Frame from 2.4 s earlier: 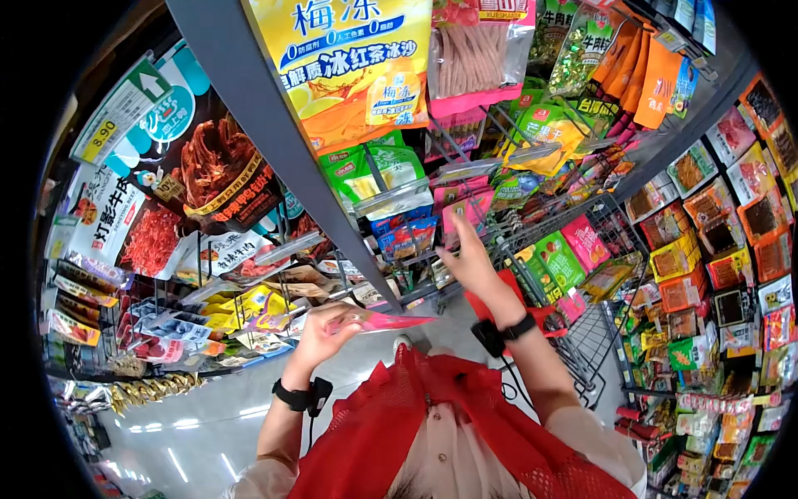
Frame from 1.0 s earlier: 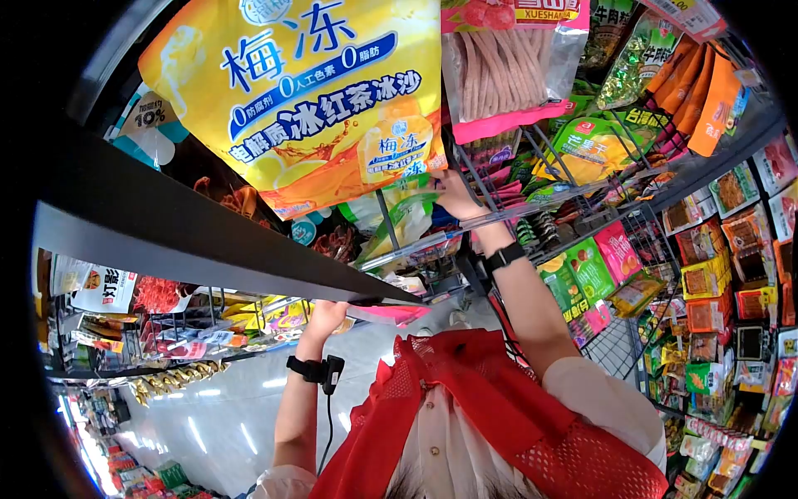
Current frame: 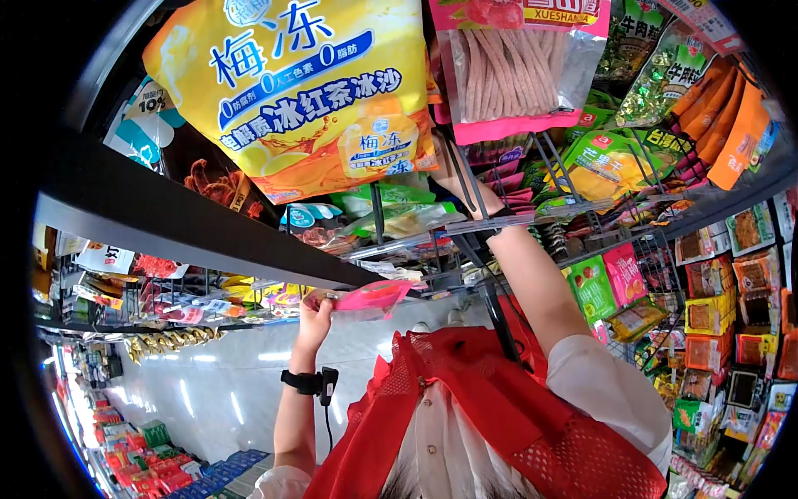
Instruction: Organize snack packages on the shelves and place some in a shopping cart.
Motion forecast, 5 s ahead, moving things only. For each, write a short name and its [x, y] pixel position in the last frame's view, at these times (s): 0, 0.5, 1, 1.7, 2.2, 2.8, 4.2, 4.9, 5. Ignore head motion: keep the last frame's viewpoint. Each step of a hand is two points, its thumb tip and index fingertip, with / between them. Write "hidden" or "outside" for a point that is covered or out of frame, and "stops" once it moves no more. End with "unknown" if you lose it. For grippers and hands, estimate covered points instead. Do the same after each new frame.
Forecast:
pink hawthorn stick bag: [367, 298] [358, 303] [355, 300] [366, 297] [363, 293] [361, 295] [350, 353] [516, 379] [559, 334]
left hand: [328, 294]/[332, 293] [326, 300]/[325, 287] [325, 297]/[323, 282] [336, 289]/[334, 281] [333, 283]/[333, 277] [331, 291]/[331, 281] [315, 354]/[321, 340] [459, 414]/[475, 373] [501, 373]/[535, 348]
right hand: [408, 151]/[409, 137] [425, 165]/[418, 151] [420, 130]/[424, 108] [435, 115]/[430, 107] [433, 132]/[427, 120] [432, 109]/[421, 104] [478, 219]/[481, 206] [523, 385]/[522, 369] [563, 368]/[564, 352]

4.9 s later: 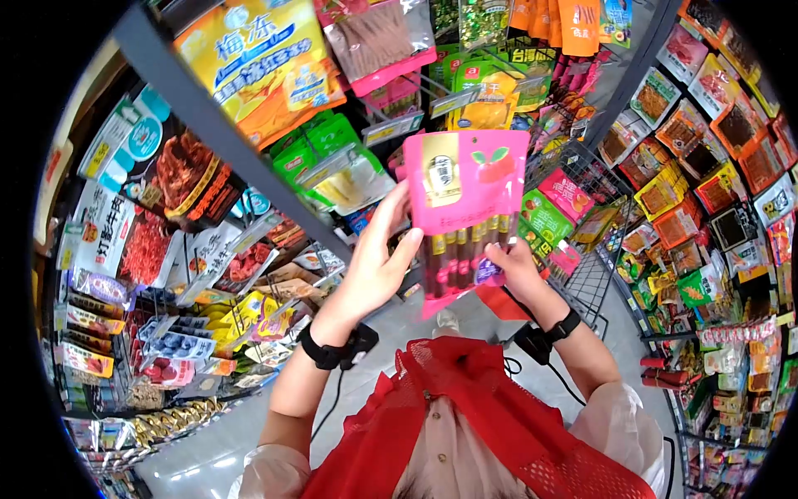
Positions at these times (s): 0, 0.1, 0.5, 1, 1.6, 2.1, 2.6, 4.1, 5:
pink hawthorn stick bag: [465, 215] [492, 200] [490, 170] [462, 150] [460, 144] [453, 125] [451, 138] [346, 136] [346, 136]
wire shopping cart: [564, 243] [564, 243] [564, 243] [564, 243] [564, 243] [564, 243] [564, 243] [548, 226] [583, 232]
clear price tag holder: [393, 128] [393, 128] [465, 91] [467, 64] [458, 62] [452, 65] [451, 72] [390, 103] [390, 103]
left hand: [420, 224]/[414, 180] [437, 184]/[443, 139] [468, 96]/[490, 74] [484, 50]/[484, 45] [488, 47]/[486, 42] [491, 48]/[488, 44] [490, 54]/[489, 49] [409, 325]/[416, 307] [688, 283]/[693, 269]
right hand: [486, 246]/[479, 238] [514, 224]/[509, 216] [525, 179]/[520, 175] [519, 147]/[515, 144] [520, 144]/[514, 142] [514, 129]/[511, 123] [509, 132]/[504, 130] [609, 338]/[613, 326] [683, 392]/[682, 390]

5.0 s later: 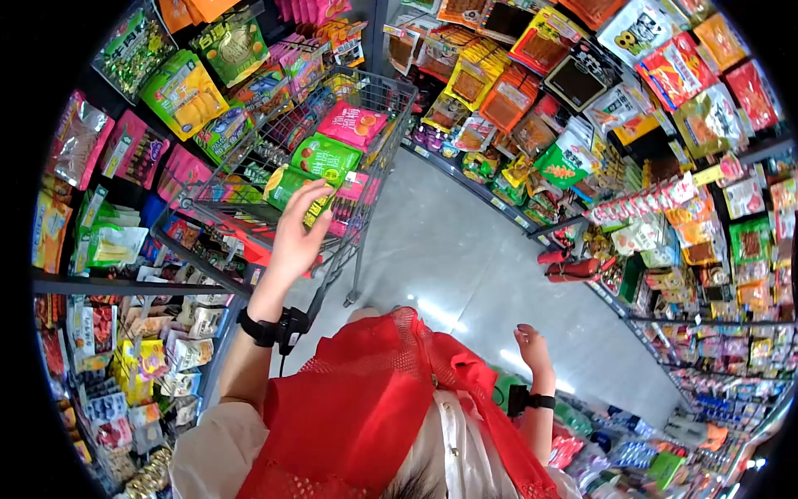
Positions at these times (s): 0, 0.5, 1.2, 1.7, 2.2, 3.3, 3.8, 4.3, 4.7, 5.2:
dark green dried pineapple bag: [293, 192] [293, 192] [310, 211] [342, 113] [466, 28] [443, 11] [356, 28] [305, 47] [277, 21] [282, 12]
clear price tag holder: hidden hidden hidden hidden [258, 21] [258, 21] [258, 21] [253, 11] [253, 2] [257, 1]
left hand: [327, 212]/[331, 188] [275, 131]/[280, 130] [316, 224]/[317, 235] [327, 128]/[333, 125] [469, 17]/[454, 21] [449, 48]/[431, 44] [297, 30]/[286, 7] [242, 21]/[249, 12] [241, 10]/[245, 3] [243, 10]/[248, 2]
right hand: [516, 329]/[520, 324] [486, 247]/[486, 245] [473, 193]/[472, 194] [472, 151]/[470, 151] [448, 45]/[424, 28] [465, 32]/[450, 32] [377, 55]/[368, 55] [330, 70]/[326, 69] [294, 45]/[288, 45] [294, 40]/[288, 43]

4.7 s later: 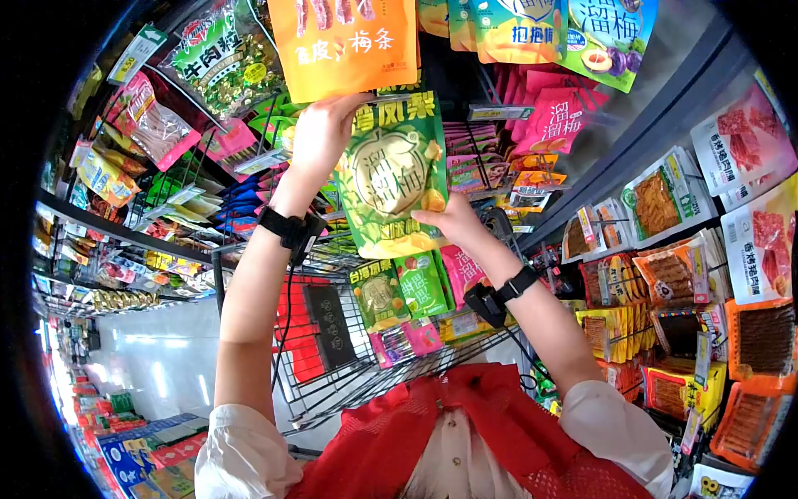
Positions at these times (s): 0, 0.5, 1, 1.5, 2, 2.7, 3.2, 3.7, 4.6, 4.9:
dark green dried pineapple bag: [391, 175] [390, 176] [386, 161] [401, 146] [383, 122] stops
bright green plum bag: [421, 282] [421, 282] [421, 282] [421, 282] [421, 282] [421, 282] [420, 289] [419, 296] [526, 380] [590, 401]
clear price tag holder: [380, 100] [389, 98] [393, 104] [397, 121] hidden hidden hidden hidden hidden hidden
left hand: [354, 106]/[366, 92] [360, 106]/[373, 93] [368, 108]/[379, 98] [372, 138]/[385, 119] [366, 222]/[373, 206] [354, 342]/[352, 332] [363, 343]/[362, 333] [388, 326]/[386, 297] [483, 355]/[486, 346] [546, 376]/[548, 365]
right hand: [413, 212]/[415, 195] [414, 208]/[412, 196] [407, 184]/[410, 175] [423, 167]/[423, 173] [473, 240]/[471, 239] [428, 313]/[436, 310] [432, 309]/[439, 308] [425, 312]/[432, 307] [547, 385]/[548, 347] [587, 392]/[596, 361]

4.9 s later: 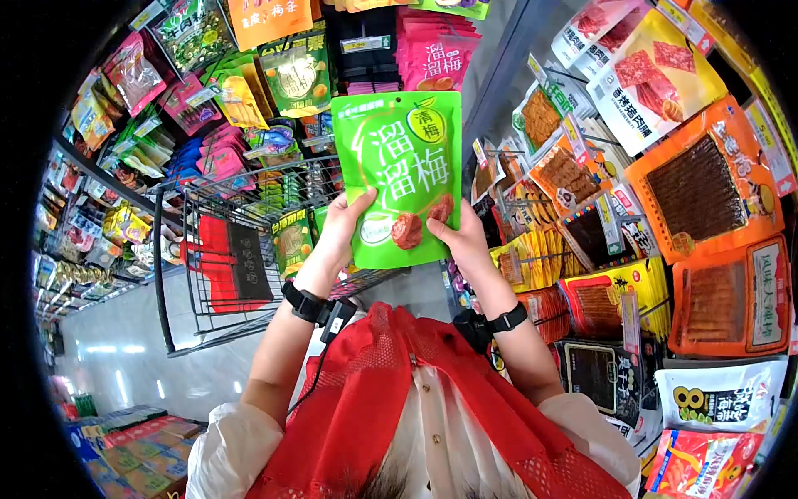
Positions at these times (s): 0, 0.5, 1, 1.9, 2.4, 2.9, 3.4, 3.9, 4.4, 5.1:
bright green plum bag: [399, 180] [387, 174] [408, 126] [368, 67] [372, 66] [371, 68] [368, 62] [372, 44] stops
bright green plum bag: [340, 222] [340, 222] [340, 222] [340, 222] [340, 222] [340, 222] [340, 222] [340, 222] [340, 222] [323, 227]
clear price tag holder: [365, 44] [365, 44] [365, 44] [382, 7] [379, 9] [380, 23] [378, 51] stops
left hand: [373, 189]/[379, 186] [370, 206]/[368, 189] [356, 53]/[366, 28] outside [385, 0]/outside [387, 11]/[390, 8] [373, 41]/[382, 22] [336, 97]/[343, 72] [269, 254]/[268, 241] [263, 261]/[261, 248]
right hand: [428, 216]/[437, 191] [410, 186]/[413, 175] [430, 119]/[428, 120] [406, 44]/[406, 57] [410, 40]/[408, 55] [407, 40]/[408, 53] [377, 47]/[377, 58] [393, 136]/[400, 125] [357, 249]/[364, 248] [318, 228]/[324, 231]

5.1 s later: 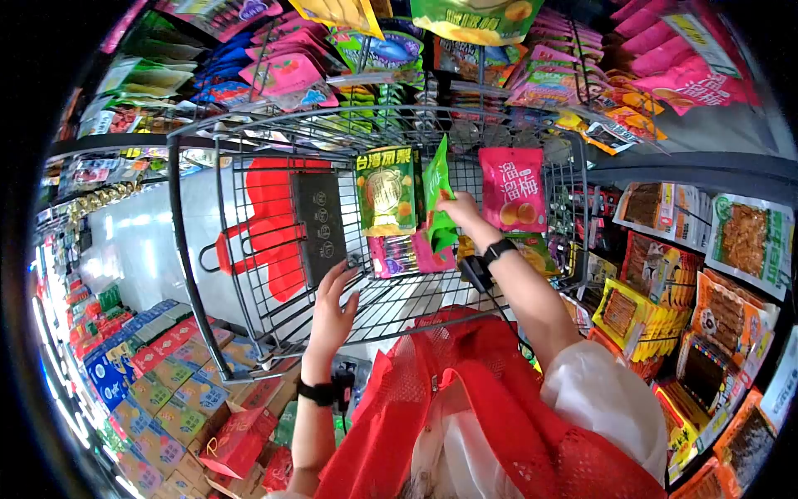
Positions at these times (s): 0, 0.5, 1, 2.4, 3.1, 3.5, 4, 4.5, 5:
bright green plum bag: [439, 193] [450, 235] [620, 227] [643, 41] [656, 41] [607, 12] outside [602, 10] [602, 10]
left hand: [356, 292]/[353, 269] [421, 303]/[416, 251] [584, 254]/[588, 208] unknown
right hand: [433, 200]/[440, 200] [478, 315]/[493, 271] [679, 267]/[688, 222] [724, 58]/[707, 44] unknown

